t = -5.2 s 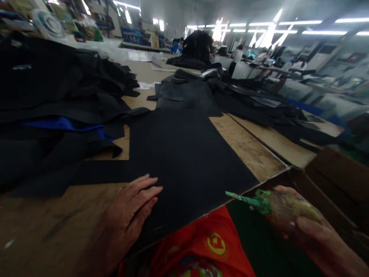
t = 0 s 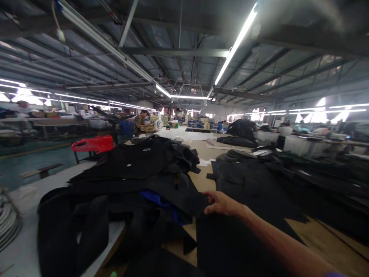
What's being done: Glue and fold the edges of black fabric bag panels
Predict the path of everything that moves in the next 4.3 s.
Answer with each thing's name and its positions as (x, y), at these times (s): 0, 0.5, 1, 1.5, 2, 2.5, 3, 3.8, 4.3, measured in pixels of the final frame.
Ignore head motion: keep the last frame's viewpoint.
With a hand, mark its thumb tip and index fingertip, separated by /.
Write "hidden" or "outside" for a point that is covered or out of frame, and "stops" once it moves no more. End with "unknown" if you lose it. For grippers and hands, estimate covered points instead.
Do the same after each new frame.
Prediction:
black fabric strip: (186, 197) (214, 235) (225, 262) outside outside outside outside outside outside
right hand: (205, 207)/(203, 197) outside/(218, 241) outside outside outside outside outside outside outside

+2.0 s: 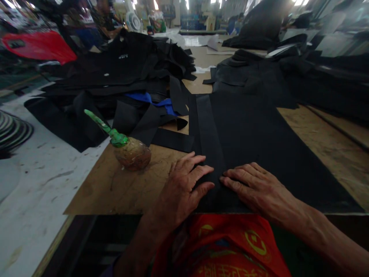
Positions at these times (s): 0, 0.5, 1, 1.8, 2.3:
left hand: (210, 183)/(213, 171) (212, 185)/(213, 168) (214, 185)/(215, 171) (211, 186)/(213, 171) (220, 211)/(226, 200)
right hand: (237, 189)/(220, 182) (236, 189)/(221, 180) (235, 190)/(220, 180) (229, 194)/(222, 179) (228, 193)/(223, 179)

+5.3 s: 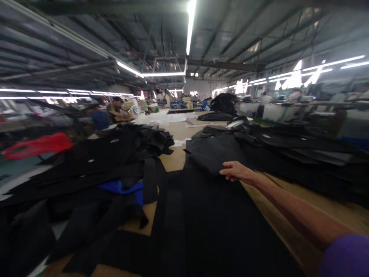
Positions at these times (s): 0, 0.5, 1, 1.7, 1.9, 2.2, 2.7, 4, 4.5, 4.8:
black fabric strip: (206, 160) (245, 232) (260, 244) (252, 235) (252, 236) (252, 234) (254, 232) (256, 227) (256, 231) (255, 231)
right hand: (223, 174)/(222, 174) (266, 245)/(256, 238) outside/(280, 267) (280, 253)/(265, 236) (279, 251)/(265, 235) (288, 270)/(275, 253) (311, 272)/(297, 259) (291, 264)/(292, 268) outside/(283, 256) outside/(283, 257)

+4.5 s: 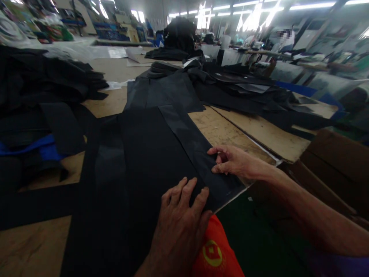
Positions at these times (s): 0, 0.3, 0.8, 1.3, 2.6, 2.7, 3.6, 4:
left hand: (208, 207)/(209, 190) (207, 207)/(211, 188) (223, 214)/(223, 195) (216, 215)/(222, 194) (218, 214)/(222, 197) (217, 213)/(221, 195) (215, 207)/(218, 191) (216, 193)/(215, 188)
right hand: (212, 171)/(208, 157) (213, 172)/(208, 157) (214, 170)/(207, 156) (216, 169)/(210, 154) (249, 201)/(232, 193) (248, 201)/(230, 193) (245, 201)/(230, 193) (244, 202)/(228, 193)

